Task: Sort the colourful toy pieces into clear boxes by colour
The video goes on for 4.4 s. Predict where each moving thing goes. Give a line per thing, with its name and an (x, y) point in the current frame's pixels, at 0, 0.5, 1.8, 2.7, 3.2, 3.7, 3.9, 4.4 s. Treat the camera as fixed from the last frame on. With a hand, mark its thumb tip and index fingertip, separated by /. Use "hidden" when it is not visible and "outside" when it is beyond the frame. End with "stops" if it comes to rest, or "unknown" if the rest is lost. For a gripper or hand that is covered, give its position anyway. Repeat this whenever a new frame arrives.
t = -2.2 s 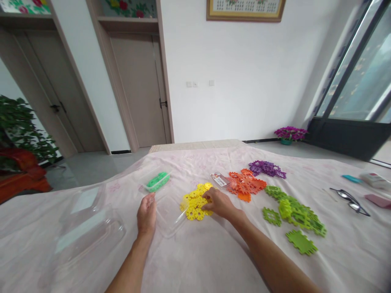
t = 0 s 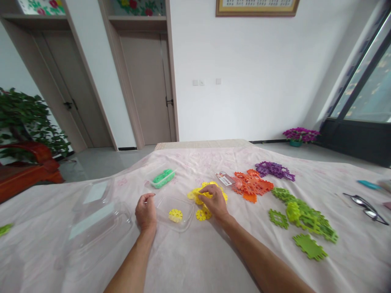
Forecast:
yellow snowflake toy piece: (195, 195) (183, 210) hidden hidden hidden hidden hidden hidden
yellow snowflake toy piece: hidden hidden (200, 202) (182, 204) (182, 204) (182, 204) hidden hidden
yellow snowflake toy piece: hidden hidden hidden (199, 201) (200, 202) (193, 194) (179, 205) hidden
right hand: (201, 195)/(201, 193) (196, 194)/(195, 190) (208, 198)/(210, 196) (200, 207)/(200, 199) (201, 207)/(202, 199) (199, 196)/(198, 191) (202, 197)/(198, 192) (203, 220)/(201, 209)

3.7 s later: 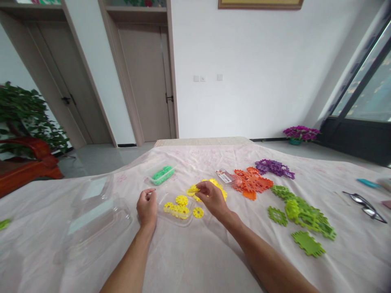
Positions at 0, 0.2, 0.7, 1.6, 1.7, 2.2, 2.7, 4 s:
yellow snowflake toy piece: (193, 190) (179, 201) hidden hidden hidden hidden hidden hidden
left hand: (154, 193)/(154, 191) (154, 193)/(154, 191) (154, 193)/(154, 191) (155, 193)/(154, 191) (155, 193)/(154, 191) (155, 193)/(155, 191) (156, 197)/(157, 194) (163, 196)/(162, 193)
right hand: (199, 192)/(198, 188) (202, 193)/(198, 189) (202, 216)/(201, 206) (206, 190)/(207, 188) (202, 190)/(203, 189) (219, 193)/(218, 186) (223, 201)/(223, 192) (211, 199)/(212, 189)

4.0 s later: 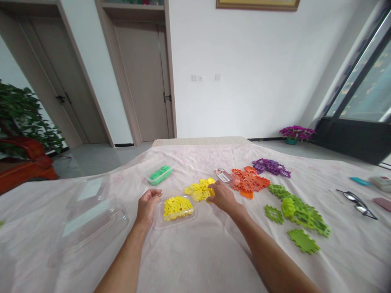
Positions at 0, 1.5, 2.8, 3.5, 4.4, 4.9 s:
clear plastic box: (176, 211) (174, 210) (175, 211) (172, 206) stops
right hand: (209, 199)/(209, 188) (204, 193)/(203, 189) (198, 191)/(193, 186) (194, 186)/(192, 185) (193, 186)/(189, 181) (191, 189)/(189, 190)

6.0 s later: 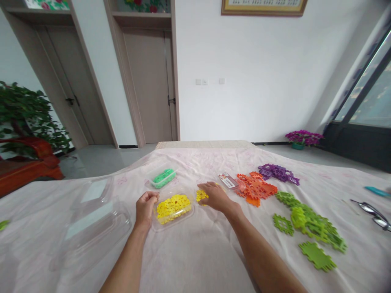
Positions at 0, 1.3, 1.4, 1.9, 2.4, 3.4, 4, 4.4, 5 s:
yellow snowflake toy piece: hidden (199, 194) (199, 193) (189, 195) hidden hidden hidden hidden hidden
right hand: (201, 203)/(199, 187) (198, 197)/(197, 194) (199, 194)/(196, 191) (197, 184)/(192, 178) (208, 207)/(199, 191) (203, 195)/(198, 193) (214, 185)/(210, 180) (208, 194)/(207, 183) (208, 190)/(204, 189)

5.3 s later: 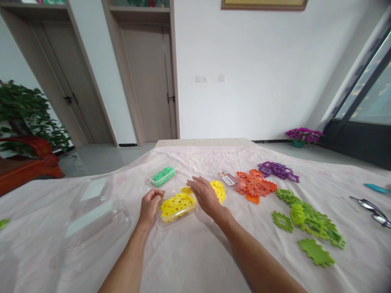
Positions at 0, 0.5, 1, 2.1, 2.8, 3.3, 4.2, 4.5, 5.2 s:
yellow snowflake toy piece: hidden hidden hidden (220, 197) (207, 185) hidden hidden hidden hidden
yellow snowflake toy piece: hidden hidden hidden hidden hidden hidden (212, 189) (203, 186) hidden
right hand: (192, 188)/(187, 184) (224, 177)/(218, 177) (227, 193)/(228, 193) (223, 199)/(226, 199) (207, 185)/(205, 184) (218, 194)/(217, 189) (215, 194)/(215, 191) (204, 191)/(204, 189) (216, 200)/(219, 195)

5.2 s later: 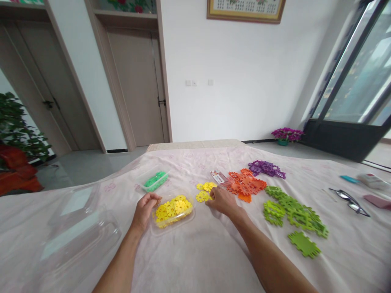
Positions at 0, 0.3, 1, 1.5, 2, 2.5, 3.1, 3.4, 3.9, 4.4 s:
yellow snowflake toy piece: (201, 198) (201, 198) (201, 196) (178, 196) hidden hidden hidden hidden hidden hidden
yellow snowflake toy piece: hidden hidden hidden hidden (210, 188) (207, 190) (206, 189) (198, 186) hidden hidden
right hand: (209, 202)/(212, 197) (208, 196)/(206, 195) (202, 199)/(203, 194) (189, 191)/(188, 185) (216, 189)/(211, 184) (207, 194)/(209, 187) (211, 188)/(210, 186) (199, 187)/(196, 183) (211, 190)/(211, 185) (211, 190)/(210, 190)

